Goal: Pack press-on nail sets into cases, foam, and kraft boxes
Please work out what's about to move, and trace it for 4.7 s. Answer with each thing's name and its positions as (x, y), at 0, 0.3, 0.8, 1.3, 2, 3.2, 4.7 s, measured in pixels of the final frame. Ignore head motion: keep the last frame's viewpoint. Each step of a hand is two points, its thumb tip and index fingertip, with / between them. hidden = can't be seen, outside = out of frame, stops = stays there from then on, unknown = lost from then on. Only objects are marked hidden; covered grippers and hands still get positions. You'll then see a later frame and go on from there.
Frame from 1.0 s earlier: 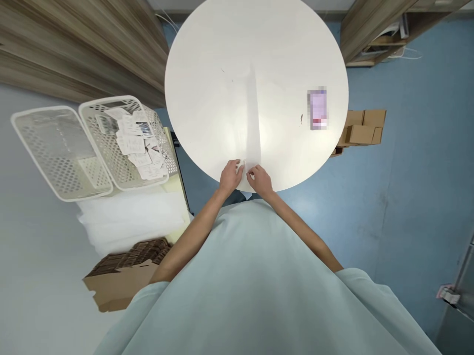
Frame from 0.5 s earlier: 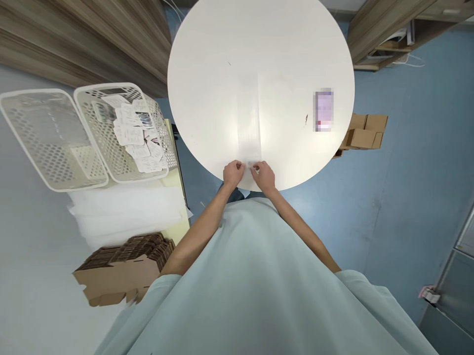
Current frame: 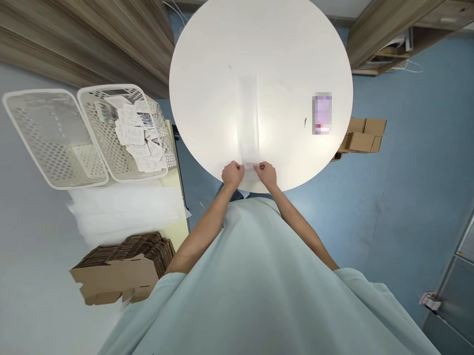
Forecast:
white foam wrap sheet: (248, 128) (248, 127) (249, 130) (243, 131) (244, 126) (246, 139) (247, 156)
left hand: (240, 166)/(240, 168) (253, 175)/(255, 162) (248, 180)/(255, 163) (250, 175)/(254, 164) (242, 156)/(237, 155) (246, 169)/(243, 162) (246, 179)/(244, 167)
right hand: (255, 166)/(257, 168) (255, 165)/(256, 168) (256, 165)/(258, 174) (263, 174)/(254, 164) (255, 155)/(256, 155) (254, 169)/(252, 161) (253, 179)/(250, 170)

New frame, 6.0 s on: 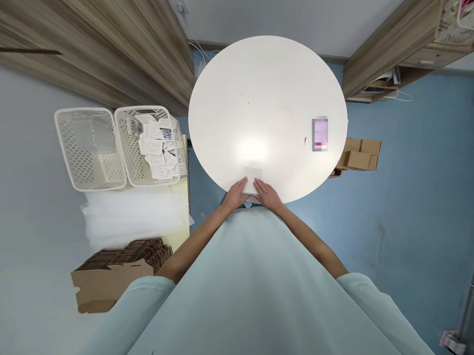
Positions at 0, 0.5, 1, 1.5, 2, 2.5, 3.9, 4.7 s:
white foam wrap sheet: (251, 180) (251, 173) (248, 169) (239, 176) (223, 176) stops
kraft mailer box: (110, 285) (110, 285) (110, 285) (110, 285) (110, 285) (110, 285) (104, 303) (28, 325)
left hand: (251, 194)/(250, 179) (250, 177)/(244, 178) (250, 174)/(239, 170) (235, 178)/(228, 175) (218, 179)/(214, 176) (197, 222)/(191, 221) (148, 280)/(153, 271) (104, 325)/(104, 310)
right hand: (253, 195)/(252, 183) (255, 174)/(258, 171) (256, 170)/(253, 165) (241, 182)/(247, 183) (227, 182)/(234, 183) (230, 199)/(237, 202) (174, 269)/(164, 265) (108, 298)/(137, 273)

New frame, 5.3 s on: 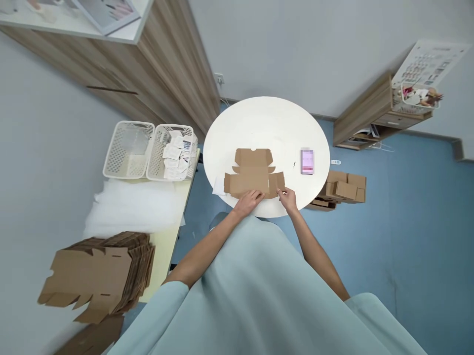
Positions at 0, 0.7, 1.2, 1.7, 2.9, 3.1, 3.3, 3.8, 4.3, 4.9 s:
kraft mailer box: (253, 175) (261, 179) stops
left hand: (256, 199)/(265, 196) (245, 202)/(250, 197) (242, 200)/(250, 195) (243, 195)/(246, 182) (248, 192)/(247, 189) (247, 192)/(247, 192) (247, 192)/(247, 191) (247, 191)/(247, 191) (248, 192)/(248, 191) (240, 186)/(237, 185)
right hand: (277, 188)/(277, 193) (271, 183)/(275, 174) (268, 189)/(272, 179) (263, 206)/(269, 181) (264, 203)/(268, 179) (265, 202)/(268, 179) (274, 196)/(279, 182) (279, 194)/(278, 196) (274, 190)/(274, 193) (275, 188)/(278, 193)

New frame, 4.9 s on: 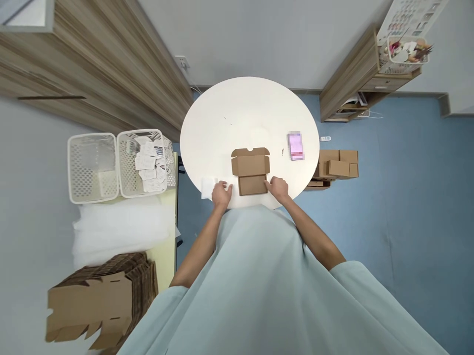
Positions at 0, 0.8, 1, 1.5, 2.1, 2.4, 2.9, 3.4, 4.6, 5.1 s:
white foam wrap sheet: (208, 187) (224, 189) (243, 188) (254, 182) (254, 184) (254, 183) (254, 183) hidden hidden hidden
kraft mailer box: (251, 173) (250, 172) (251, 167) (251, 167) (251, 167) (252, 171) (254, 171) (256, 185) stops
left hand: (229, 186)/(226, 184) (222, 189)/(215, 188) (240, 188)/(233, 188) (251, 185)/(247, 181) (250, 186)/(249, 183) (237, 170)/(226, 163) (243, 170)/(233, 155) (247, 196)/(243, 179) (244, 201)/(246, 193) (247, 199)/(248, 191)
right hand: (266, 181)/(271, 185) (265, 185)/(266, 187) (256, 188)/(257, 187) (262, 183)/(260, 179) (260, 185)/(260, 185) (267, 164)/(272, 159) (264, 163)/(271, 152) (267, 194)/(267, 176) (270, 198)/(269, 201) (272, 196)/(270, 189)

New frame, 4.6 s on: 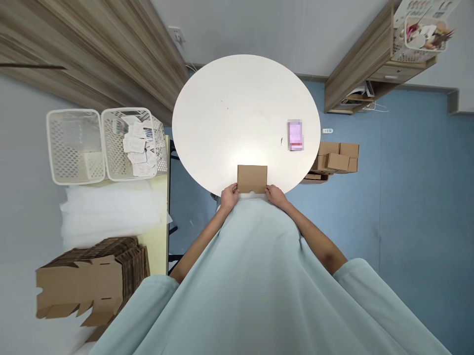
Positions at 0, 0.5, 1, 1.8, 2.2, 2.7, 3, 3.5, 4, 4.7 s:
kraft mailer box: (252, 178) (253, 176) (256, 181) (255, 179) (257, 178) (258, 195) (271, 212) (300, 206) (337, 176) (341, 161)
left hand: (238, 190)/(241, 183) (241, 189)/(242, 181) (243, 182)/(239, 178) (244, 180)/(242, 176) (246, 181)/(243, 176) (250, 208)/(247, 202) (261, 222)/(259, 217) (290, 217)/(289, 210) (331, 182)/(330, 176) unknown
right hand: (265, 189)/(264, 192) (267, 187)/(266, 179) (271, 180)/(269, 181) (271, 178)/(269, 173) (271, 179)/(271, 173) (272, 206)/(271, 203) (284, 225)/(284, 222) (317, 225)/(315, 221) (357, 187)/(351, 187) (357, 170)/(356, 168)

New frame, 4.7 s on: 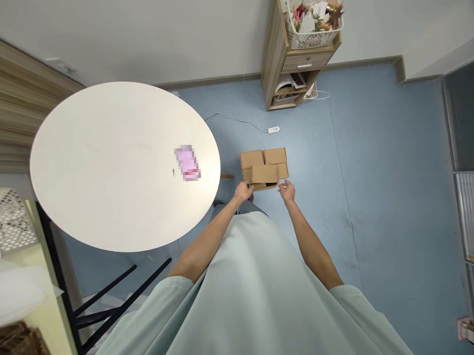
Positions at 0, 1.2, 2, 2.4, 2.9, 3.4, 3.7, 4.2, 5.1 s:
right hand: (279, 183)/(281, 179) (232, 201)/(236, 197) (102, 307)/(120, 287) (33, 314)/(56, 296) outside/(18, 285) outside/(3, 291) outside/(8, 301) outside outside

